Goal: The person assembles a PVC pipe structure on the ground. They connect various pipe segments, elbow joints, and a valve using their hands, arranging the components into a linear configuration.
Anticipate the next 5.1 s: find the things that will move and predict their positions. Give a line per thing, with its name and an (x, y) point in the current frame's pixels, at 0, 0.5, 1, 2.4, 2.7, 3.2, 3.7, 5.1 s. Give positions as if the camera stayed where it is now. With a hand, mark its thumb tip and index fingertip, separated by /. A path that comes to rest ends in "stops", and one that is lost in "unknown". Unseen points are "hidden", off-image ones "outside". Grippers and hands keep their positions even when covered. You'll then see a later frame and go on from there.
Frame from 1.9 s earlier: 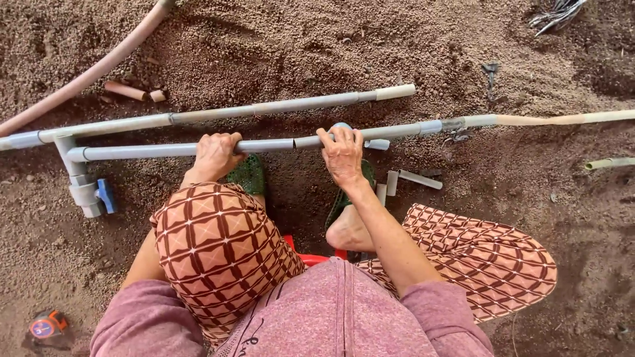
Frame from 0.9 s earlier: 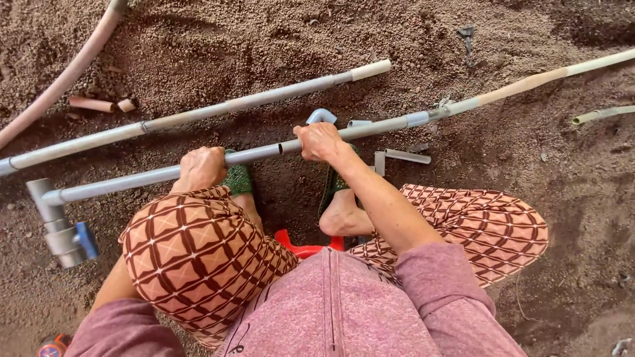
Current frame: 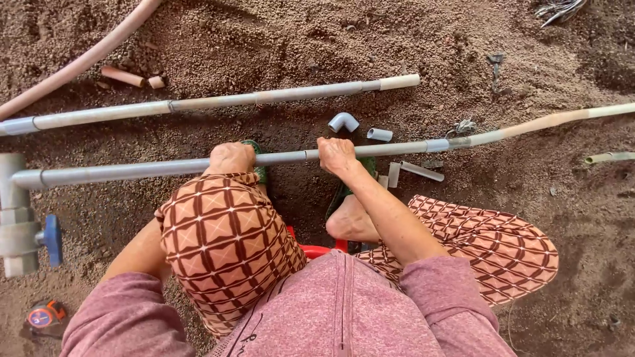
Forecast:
gray pipe with tee and blue-handled valve: (149, 170) (190, 171) (191, 172) (198, 173) (198, 173) (198, 173) (201, 175) (203, 164)
gray pipe with pale hose attached: (459, 143) (461, 146) (457, 145) (459, 144) (461, 144) (462, 152) (463, 158) (463, 158)
short pink pipe segment: (123, 76) (123, 76) (123, 76) (124, 67) (176, 78) (322, 142) (326, 165) (326, 147)
left hand: (246, 165)/(245, 163) (259, 155)/(263, 155) (268, 153)/(267, 151) (139, 79)/(133, 59) (180, 103)/(176, 67) (318, 157)/(326, 143) (315, 170)/(315, 137) (321, 153)/(312, 152)
right hand: (327, 156)/(324, 150) (336, 155)/(333, 141) (334, 165)/(329, 142) (335, 174)/(330, 154) (329, 167)/(330, 157) (323, 184)/(324, 172) (332, 155)/(330, 149) (342, 133)/(337, 143)

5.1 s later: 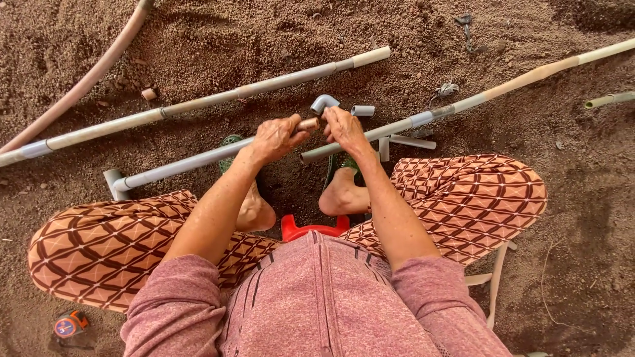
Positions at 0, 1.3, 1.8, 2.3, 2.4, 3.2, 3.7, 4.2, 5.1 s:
gray pipe with tee and blue-handled valve: (198, 161) (201, 174) (203, 175) (204, 176) (203, 178) (179, 174) (191, 171) (210, 178) (227, 176)
gray pipe with pale hose attached: (443, 112) (471, 93) (470, 89) (470, 93) (470, 92) (466, 100) (476, 109) (488, 111) (519, 111)
left hand: (307, 132)/(298, 133) (308, 132)/(299, 137) (311, 132)/(301, 138) (316, 136)/(307, 140) (315, 143)/(307, 142) (295, 146)/(295, 143) (297, 153)/(293, 151) (329, 162)/(315, 149) (327, 154)/(321, 153)
right hand: (324, 109)/(322, 122) (351, 116)/(347, 117) (347, 118)/(344, 120) (341, 122)/(340, 122) (342, 121)/(339, 125) (340, 136)/(338, 129) (337, 131)/(335, 130) (332, 144)/(330, 140) (491, 135)/(486, 135)

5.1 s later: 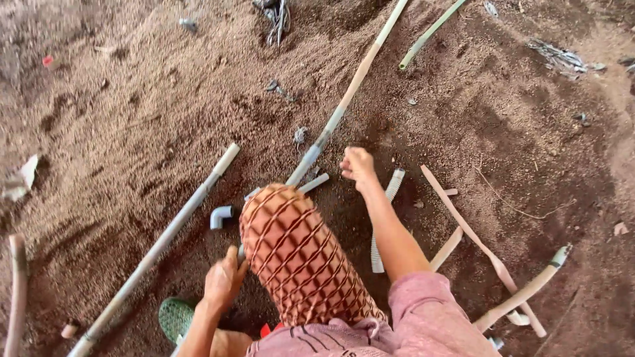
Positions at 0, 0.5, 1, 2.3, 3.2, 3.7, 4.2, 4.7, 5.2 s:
gray pipe with tee and blue-handled valve: (180, 347) (209, 297) (232, 259) (172, 345) outside (18, 355) (65, 292) (80, 274) (64, 278)
gray pipe with pale hose attached: (323, 139) (327, 128) (331, 132) (315, 140) (307, 140) (264, 111) (258, 104) (269, 104) (264, 108)
left hand: (245, 260)/(239, 263) (228, 270)/(229, 255) (236, 264)/(231, 263) (229, 273)/(225, 263) (220, 256)/(221, 255) (150, 226)/(155, 221) (155, 203)/(163, 203) (166, 204)/(169, 201) (149, 224)/(142, 219)
right hand: (345, 151)/(344, 151) (311, 132)/(314, 135) (318, 132)/(322, 137) (323, 190)/(316, 187) (286, 174)/(296, 176) (238, 145)/(248, 149) (220, 157)/(213, 149) (228, 159)/(222, 151) (222, 164)/(217, 160)

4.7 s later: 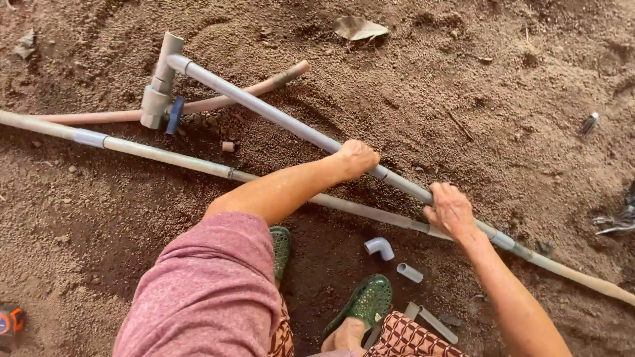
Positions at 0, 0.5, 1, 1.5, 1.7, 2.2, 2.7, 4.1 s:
gray pipe with tee and blue-handled valve: (266, 110) (266, 112) (254, 125) (285, 134) (289, 132) (294, 136) stops
gray pipe with pale hose attached: (522, 252) (523, 259) (536, 263) (556, 266) (557, 268) (566, 285) (558, 278) (547, 275)
left hand: (360, 162)/(363, 162) (341, 166)/(343, 156) (330, 175)/(328, 167) (353, 174)/(351, 168) (359, 170)/(355, 166) (363, 176)/(350, 172) (366, 189)/(363, 173) (201, 107)/(193, 96)
right hand: (427, 206)/(433, 195) (425, 210)/(426, 201) (418, 215)/(419, 203) (437, 216)/(439, 200) (434, 204)/(433, 194) (428, 216)/(426, 218) (421, 210)/(423, 211) (401, 190)/(408, 178)

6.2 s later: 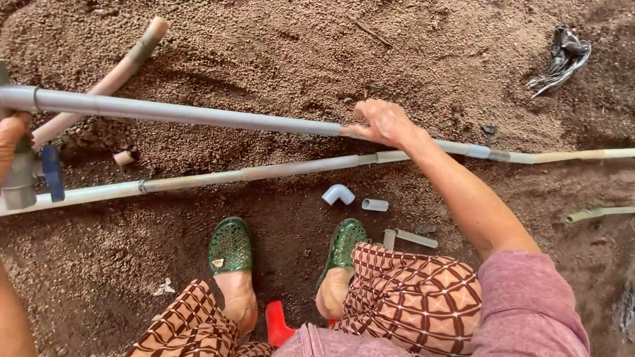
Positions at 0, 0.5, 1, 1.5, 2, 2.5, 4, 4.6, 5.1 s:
gray pipe with tee and blue-handled valve: hidden hidden (175, 112) (193, 102) (191, 89) stops
gray pipe with pale hose attached: (500, 156) (504, 156) (508, 167) (496, 150) (485, 141) stops
long weathered gray pipe with cream end: (144, 186) (144, 186) (144, 186) (144, 186) (110, 172) (99, 197) (68, 192) (70, 190) (60, 194)
blue-gray PVC elbow joint: (338, 192) (338, 192) (338, 192) (338, 192) (338, 192) (338, 192) (437, 155) (432, 152) (423, 152)
right hand: (350, 127)/(360, 120) (371, 137)/(372, 128) (361, 157)/(359, 155) (355, 136)/(360, 135) (364, 153)/(372, 143) (396, 144)/(395, 144) (424, 155)/(428, 150) (417, 155)/(422, 148) (408, 155)/(409, 146)

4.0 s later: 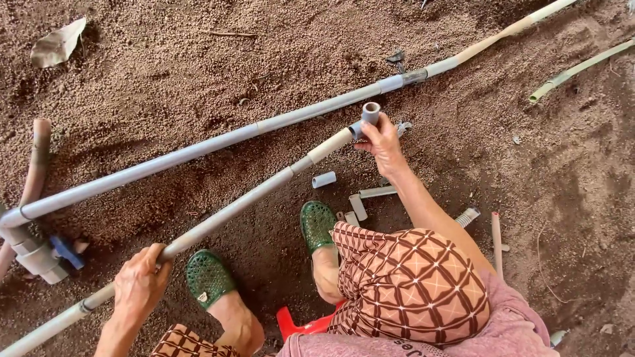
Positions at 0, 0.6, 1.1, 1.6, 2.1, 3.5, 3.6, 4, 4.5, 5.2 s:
long weathered gray pipe with cream end: (86, 306) (85, 305) (81, 310) (82, 310) (98, 315) hidden hidden hidden hidden hidden
blue-gray PVC elbow joint: (366, 121) (355, 122) (345, 126) (339, 128) (352, 133) hidden outside hidden hidden hidden
left hand: (167, 258)/(163, 257) (167, 257)/(163, 255) (175, 260)/(162, 264) (173, 260)/(162, 262) (191, 266)/(177, 271) (389, 214)/(355, 207) (388, 194)/(343, 192) (415, 229)/(375, 232) (428, 233)/(373, 213) (395, 210)/(368, 195)
right hand: (361, 125)/(365, 117) (354, 128)/(357, 118) (343, 134)/(342, 124) (332, 133)/(333, 131) (348, 110)/(341, 120) (576, 73)/(453, 84) (570, 45)/(474, 56) (565, 167)/(474, 120) (502, 153)/(443, 110) (516, 155)/(453, 121)

